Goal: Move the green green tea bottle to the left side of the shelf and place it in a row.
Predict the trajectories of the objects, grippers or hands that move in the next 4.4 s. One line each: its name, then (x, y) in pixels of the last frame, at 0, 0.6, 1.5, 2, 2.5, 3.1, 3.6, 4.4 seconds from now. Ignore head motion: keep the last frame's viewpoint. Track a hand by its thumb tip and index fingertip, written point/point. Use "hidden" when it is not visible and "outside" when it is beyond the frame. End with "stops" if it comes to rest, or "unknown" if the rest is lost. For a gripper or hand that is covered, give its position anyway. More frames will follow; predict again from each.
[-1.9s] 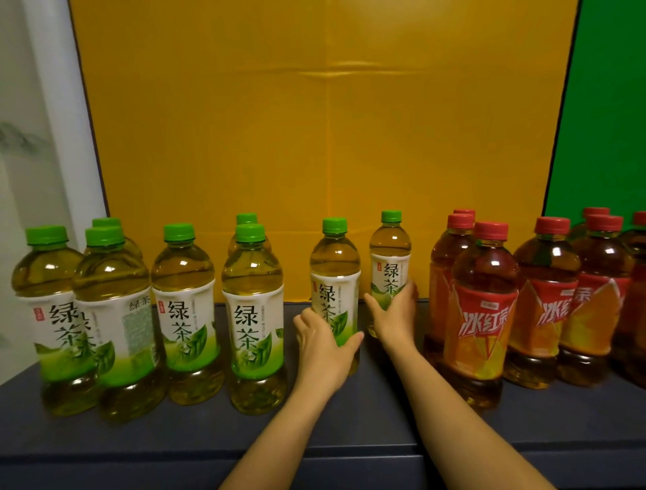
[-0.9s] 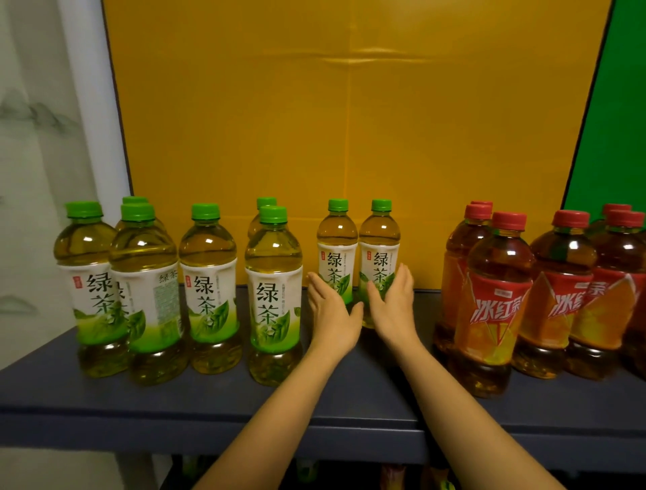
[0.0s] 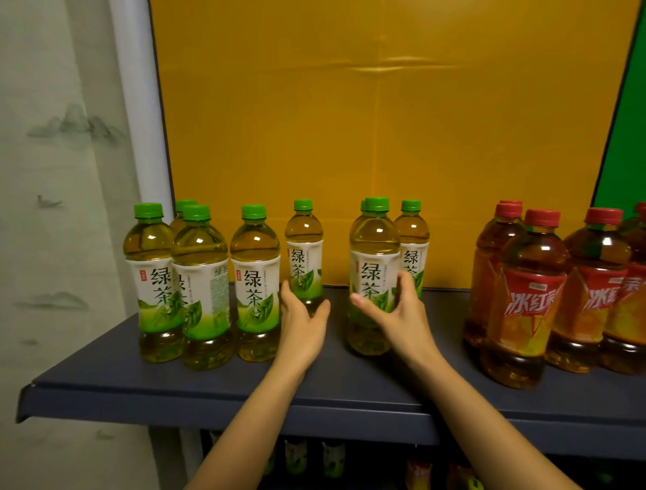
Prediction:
green tea bottle: (373, 277) (423, 279) stops
green tea bottle: (304, 258) (306, 263) (374, 272) stops
green tea bottle: (255, 283) (255, 283) (255, 283) (255, 283) (258, 282) (316, 263) (324, 260) (323, 224)
green tea bottle: (202, 287) (202, 287) (202, 287) (202, 287) (204, 281) (235, 278) (268, 259) (188, 245)
left hand: (326, 299)/(281, 274) (329, 286)/(302, 273) (395, 282)/(359, 286) (281, 301)/(274, 288) (223, 322)/(186, 288) (256, 312)/(233, 280) (294, 290)/(267, 276) (195, 293)/(182, 258)
right hand: (350, 298)/(375, 271) (400, 292)/(423, 270) (404, 293)/(428, 269) (404, 285)/(428, 250) (231, 318)/(276, 265) (296, 292)/(331, 259) (307, 286)/(340, 259) (267, 279)/(281, 248)

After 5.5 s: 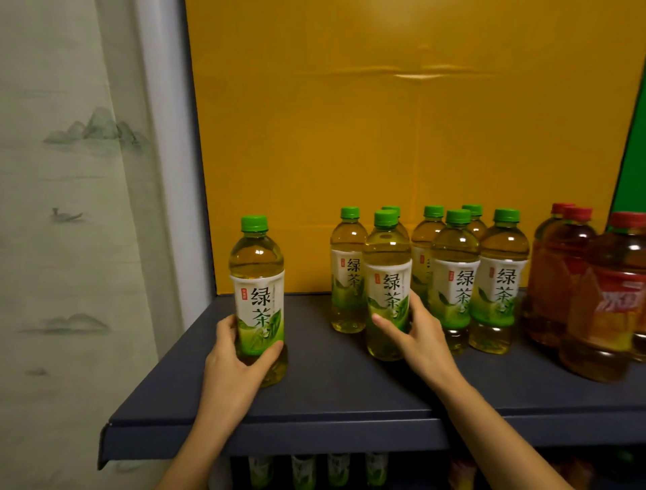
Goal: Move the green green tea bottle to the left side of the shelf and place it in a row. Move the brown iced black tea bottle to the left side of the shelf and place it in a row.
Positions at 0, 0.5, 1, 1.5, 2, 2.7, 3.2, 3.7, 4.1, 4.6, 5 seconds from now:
green tea bottle: (258, 300) (337, 286) (351, 280) stops
green tea bottle: (388, 284) (402, 284) (398, 281) stops
left hand: (281, 343)/(251, 307) (355, 323)/(323, 295) (372, 319)/(337, 287) (474, 314)/(466, 313) outside outside outside outside outside outside/(629, 266) outside/(633, 268)
right hand: (370, 316)/(383, 284) (385, 316)/(416, 285) (388, 313)/(417, 276) (513, 306)/(513, 291) outside outside outside outside outside outside outside

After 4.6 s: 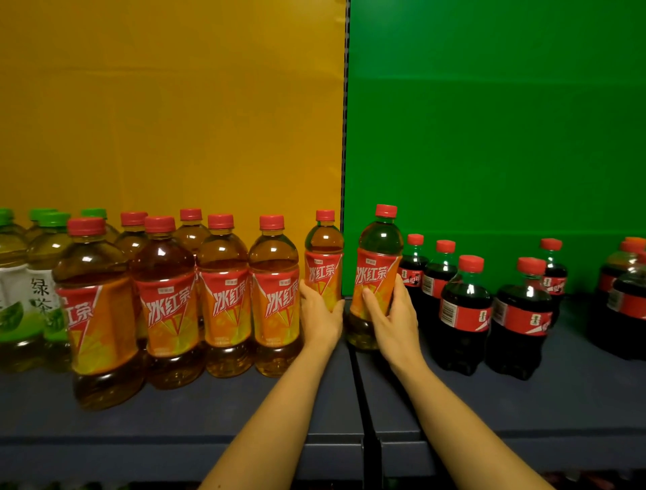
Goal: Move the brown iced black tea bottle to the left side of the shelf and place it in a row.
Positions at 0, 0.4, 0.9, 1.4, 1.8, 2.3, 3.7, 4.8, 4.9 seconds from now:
iced black tea bottle: (192, 238) (192, 238) (192, 238) (192, 238) (192, 238) (192, 238) (192, 238) (231, 273) (236, 273)
iced black tea bottle: (225, 295) (225, 295) (225, 295) (225, 295) (223, 294) (233, 292) (285, 290) stops
iced black tea bottle: (275, 295) (275, 295) (275, 295) (275, 295) (282, 296) (343, 292) (335, 290) stops
iced black tea bottle: (376, 278) (350, 270) (333, 270) (322, 233) stops
iced black tea bottle: (324, 271) (304, 267) (297, 264) (270, 246) stops
left hand: (347, 300)/(306, 278) (323, 297)/(292, 280) (325, 292)/(292, 275) (301, 340)/(316, 319) (258, 341)/(199, 301) (256, 333)/(200, 303) (153, 334)/(129, 307) (141, 255)/(154, 244) (144, 254)/(158, 241)
right hand: (362, 288)/(374, 272) (334, 280)/(344, 264) (325, 286)/(335, 261) (304, 284)/(301, 273) (257, 330)/(287, 286) (319, 319)/(349, 280) (260, 299)/(256, 275) (204, 296)/(237, 274) (209, 298)/(245, 274)

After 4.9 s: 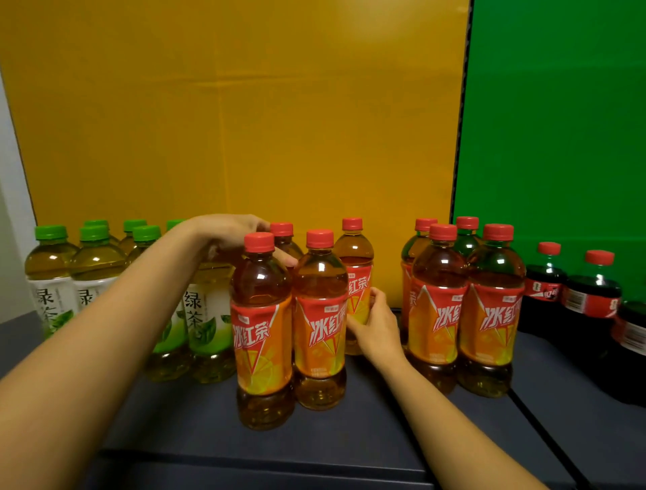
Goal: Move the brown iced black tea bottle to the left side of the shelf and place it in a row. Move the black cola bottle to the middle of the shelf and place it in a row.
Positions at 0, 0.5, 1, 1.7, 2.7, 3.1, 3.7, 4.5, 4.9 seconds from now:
iced black tea bottle: (262, 329) (262, 329) (262, 329) (264, 327) (324, 304) stops
iced black tea bottle: (286, 263) (326, 250) (321, 235) stops
iced black tea bottle: (354, 284) (366, 284) (367, 283) (369, 246) stops
iced black tea bottle: (320, 319) (320, 319) (320, 319) (350, 316) (373, 306) stops
small cola bottle: (589, 302) (589, 302) (589, 302) (589, 302) (589, 302) (589, 302) (589, 302) (588, 292) (596, 287)
left hand: (300, 268)/(295, 252) (307, 245)/(319, 234) (284, 218)/(298, 237) (290, 380)/(259, 318) (342, 344)/(307, 307) (330, 328)/(297, 286) (612, 371)/(603, 348) (565, 278)/(537, 255) (561, 284)/(530, 262)
right hand: (335, 310)/(363, 285) (349, 311)/(386, 283) (363, 305)/(383, 277) (316, 353)/(362, 301) (343, 333)/(399, 286) (385, 325)/(404, 297) (644, 300)/(641, 290) (616, 298)/(585, 270) (600, 288)/(602, 267)

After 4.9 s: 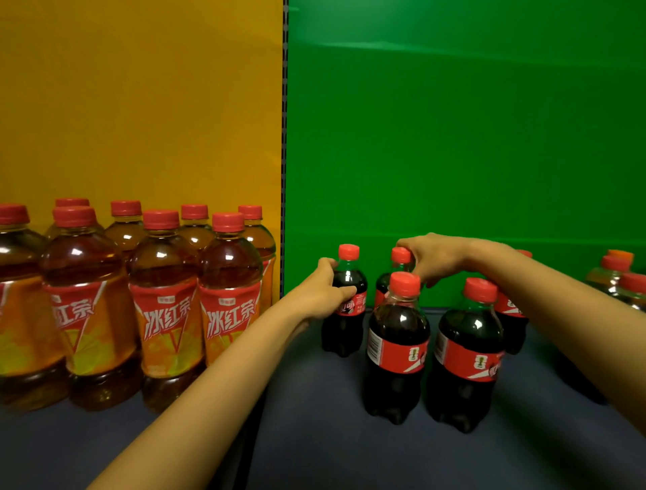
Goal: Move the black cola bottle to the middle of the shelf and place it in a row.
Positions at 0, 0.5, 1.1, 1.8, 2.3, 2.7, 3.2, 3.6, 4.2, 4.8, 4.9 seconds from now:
small cola bottle: (345, 300) (337, 303) (347, 275) stops
small cola bottle: (395, 288) (379, 293) (380, 286) stops
small cola bottle: (397, 348) (397, 348) (397, 345) (350, 336) (346, 333) stops
small cola bottle: (467, 355) (467, 355) (467, 355) (408, 340) (402, 336) stops
small cola bottle: (513, 306) (513, 306) (513, 306) (513, 306) (513, 306) (513, 306) (506, 300) (491, 312) (453, 313) (462, 313) (462, 313)
small cola bottle: (619, 333) (619, 333) (619, 333) (619, 333) (619, 333) (619, 333) (638, 343) (580, 327) (501, 313) (518, 305) (518, 305)
left hand: (355, 284)/(341, 259) (346, 287)/(333, 260) (440, 385)/(392, 308) (364, 374)/(339, 310) (383, 344)/(369, 284) (557, 346)/(527, 294) (533, 330)/(488, 299) (511, 338)/(477, 313) (471, 340)/(431, 297) (549, 330)/(521, 277) (623, 349)/(587, 303)
right hand: (395, 289)/(397, 266) (383, 287)/(379, 274) (468, 311)/(461, 304) (394, 371)/(409, 315) (456, 335)/(462, 307) (623, 316)/outside (606, 356)/outside (550, 347)/(608, 265) (479, 335)/(506, 276) (550, 278)/(549, 244) (588, 245)/(575, 227)

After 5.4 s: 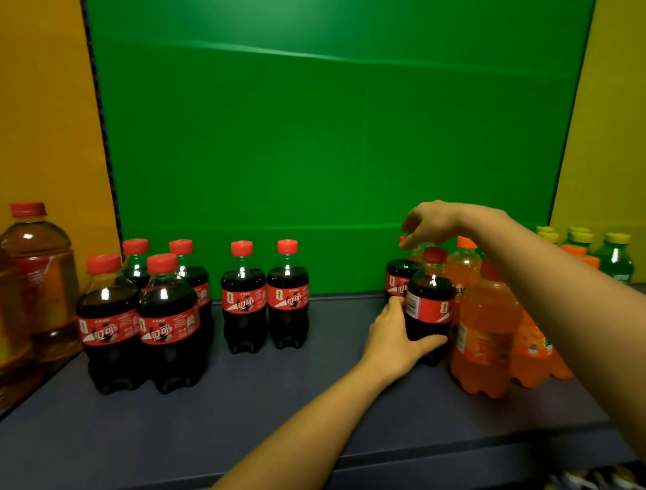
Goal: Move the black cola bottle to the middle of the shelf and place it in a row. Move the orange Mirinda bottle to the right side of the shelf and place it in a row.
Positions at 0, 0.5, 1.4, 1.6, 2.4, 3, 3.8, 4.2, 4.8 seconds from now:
small cola bottle: (403, 282) (403, 284) (298, 324) (287, 320) (283, 321) stops
small cola bottle: (430, 306) (358, 318) (234, 324) (232, 324) (213, 325) (215, 324) (230, 310) stops
orange Mirinda bottle: (486, 330) (486, 330) (486, 330) (486, 330) (486, 330) (486, 330) (486, 330) (491, 329) (489, 260)
orange Mirinda bottle: (425, 245) (425, 245) (425, 245) (425, 245) (425, 245) (425, 245) (425, 245) (425, 245) (416, 265)
left hand: (448, 338)/(414, 304) (373, 349)/(350, 317) (251, 356)/(222, 310) (247, 354)/(222, 308) (189, 348)/(146, 312) (156, 355)/(121, 288) (287, 332)/(287, 323) (423, 291)/(397, 264) (415, 269)/(417, 264)
right hand: (399, 246)/(404, 233) (397, 284)/(403, 247) (279, 324)/(291, 254) (265, 320)/(288, 257) (254, 335)/(313, 268) (248, 345)/(280, 287) (438, 247)/(450, 201) (518, 337)/(466, 280) (496, 260)/(473, 212)

